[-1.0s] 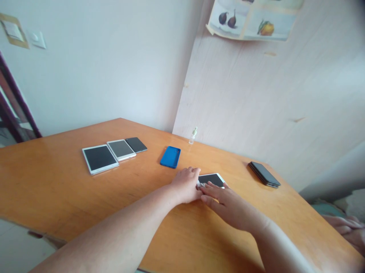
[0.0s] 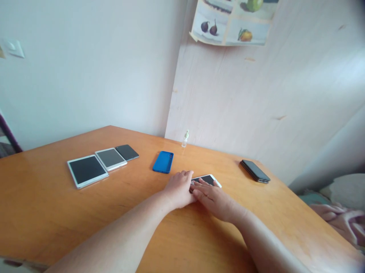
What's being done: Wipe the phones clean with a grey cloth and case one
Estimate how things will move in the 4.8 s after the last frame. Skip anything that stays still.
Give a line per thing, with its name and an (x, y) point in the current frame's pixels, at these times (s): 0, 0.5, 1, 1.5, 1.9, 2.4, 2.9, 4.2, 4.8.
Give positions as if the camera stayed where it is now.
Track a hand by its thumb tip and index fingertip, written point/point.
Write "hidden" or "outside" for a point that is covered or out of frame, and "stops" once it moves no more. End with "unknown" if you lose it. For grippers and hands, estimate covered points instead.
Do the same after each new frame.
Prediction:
small grey cloth: (193, 184) (193, 179) (193, 178) (193, 180) (194, 181) (201, 185) (198, 186) (199, 184) (199, 179)
left hand: (195, 193)/(194, 176) (195, 192)/(192, 168) (195, 193)/(192, 167) (193, 192)/(191, 168) (190, 192)/(192, 168) (196, 195)/(191, 169) (196, 194)/(192, 170) (195, 195)/(193, 173) (195, 195)/(193, 173)
right hand: (196, 192)/(188, 186) (195, 185)/(186, 183) (195, 187)/(187, 182) (195, 190)/(186, 185) (195, 195)/(187, 189) (204, 199)/(196, 191) (205, 205)/(195, 192) (202, 198)/(195, 192) (200, 191)/(193, 187)

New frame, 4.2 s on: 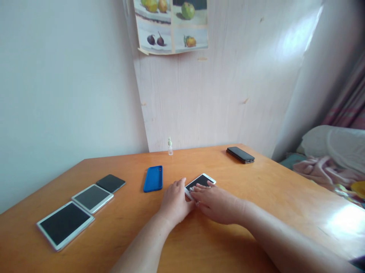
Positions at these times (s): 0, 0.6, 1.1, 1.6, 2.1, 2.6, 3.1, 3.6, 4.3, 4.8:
small grey cloth: (193, 189) (192, 184) (191, 182) (193, 178) (198, 175) (200, 175) (200, 175) (201, 177) (195, 183) (200, 180)
left hand: (194, 201)/(185, 179) (193, 200)/(186, 179) (194, 200)/(186, 178) (194, 200)/(186, 178) (194, 201)/(186, 177) (198, 203)/(187, 178) (198, 203)/(185, 176) (197, 202)/(185, 177) (194, 201)/(186, 184) (192, 201)/(185, 190)
right hand: (200, 202)/(192, 198) (196, 196)/(189, 194) (194, 190)/(188, 187) (195, 186)/(190, 182) (198, 182)/(195, 177) (200, 182)/(196, 178) (200, 183)/(197, 178) (200, 189)/(197, 182) (199, 198)/(193, 196) (205, 192)/(195, 188)

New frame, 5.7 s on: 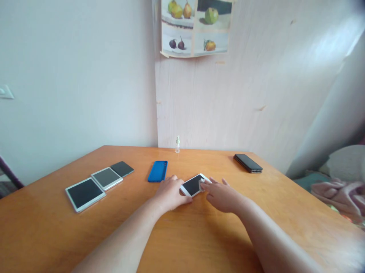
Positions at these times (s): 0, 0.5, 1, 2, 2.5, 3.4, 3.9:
small grey cloth: (202, 183) (207, 180) (207, 180) (198, 181) (192, 183) stops
left hand: (193, 200)/(184, 191) (193, 202)/(185, 191) (194, 202)/(184, 191) (193, 201)/(185, 191) (191, 199)/(185, 186) (192, 198)/(186, 180) (196, 201)/(188, 180)
right hand: (209, 195)/(199, 187) (213, 194)/(204, 184) (214, 194)/(204, 183) (203, 192)/(196, 184) (194, 192)/(190, 186) (195, 189)/(191, 184) (196, 193)/(190, 189)

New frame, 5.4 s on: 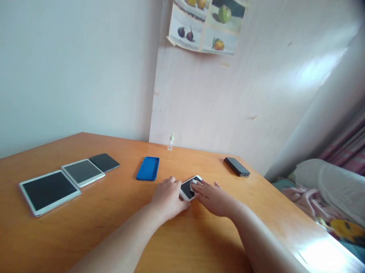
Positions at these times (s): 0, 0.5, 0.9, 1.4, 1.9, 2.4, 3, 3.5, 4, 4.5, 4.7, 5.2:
small grey cloth: (193, 184) (200, 184) (198, 189) (204, 187) (200, 185) (193, 183) (185, 183) (187, 179) (194, 181) (202, 184) (191, 195) (185, 192)
left hand: (188, 202)/(181, 193) (188, 203)/(181, 194) (188, 204)/(181, 194) (188, 204)/(181, 193) (189, 204)/(181, 194) (188, 203)/(181, 191) (186, 199)/(182, 185) (186, 200)/(180, 175) (187, 201)/(182, 179) (187, 204)/(182, 183) (187, 202)/(183, 185) (189, 203)/(181, 194)
right hand: (197, 195)/(190, 188) (206, 196)/(197, 189) (205, 198)/(196, 196) (207, 195)/(202, 194) (201, 194)/(196, 189) (193, 193)/(189, 186) (188, 191)/(183, 185) (190, 188)/(185, 182) (194, 192)/(190, 184) (203, 194)/(199, 189) (197, 204)/(189, 197) (192, 203)/(184, 200)

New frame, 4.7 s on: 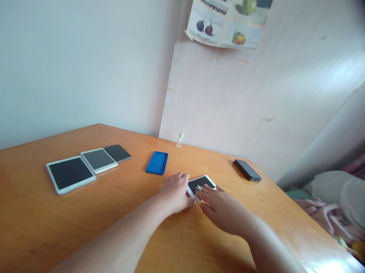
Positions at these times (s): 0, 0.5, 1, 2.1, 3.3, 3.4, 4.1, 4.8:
small grey cloth: (198, 192) (192, 189) (218, 174) (212, 173) (217, 172) (214, 172) (200, 177) (214, 172)
left hand: (194, 199)/(190, 181) (195, 200)/(188, 190) (194, 191)/(188, 192) (194, 186)/(189, 192) stops
right hand: (204, 202)/(196, 194) (199, 200)/(190, 196) (220, 174)/(217, 175) (211, 172)/(212, 175) (217, 170)/(217, 173) (215, 171)/(216, 174) (204, 176)/(205, 178) (215, 170)/(216, 174)

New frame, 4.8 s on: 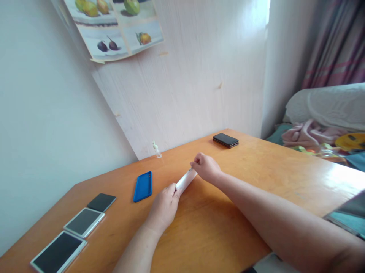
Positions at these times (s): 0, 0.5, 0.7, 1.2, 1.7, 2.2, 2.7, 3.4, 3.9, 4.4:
white smartphone: (186, 180) (186, 180) (194, 168) (195, 167) (194, 168) (182, 186) (195, 167) (187, 180) stops
small grey cloth: (193, 165) (194, 164) (177, 185) (178, 185) (179, 183) (180, 181) (178, 185) (193, 166) stops
right hand: (192, 163)/(196, 166) (195, 161)/(197, 164) (179, 181)/(182, 180) (181, 178)/(183, 178) (177, 183)/(181, 182) (183, 176)/(186, 176) (179, 180)/(183, 180) (193, 164)/(196, 166) stops

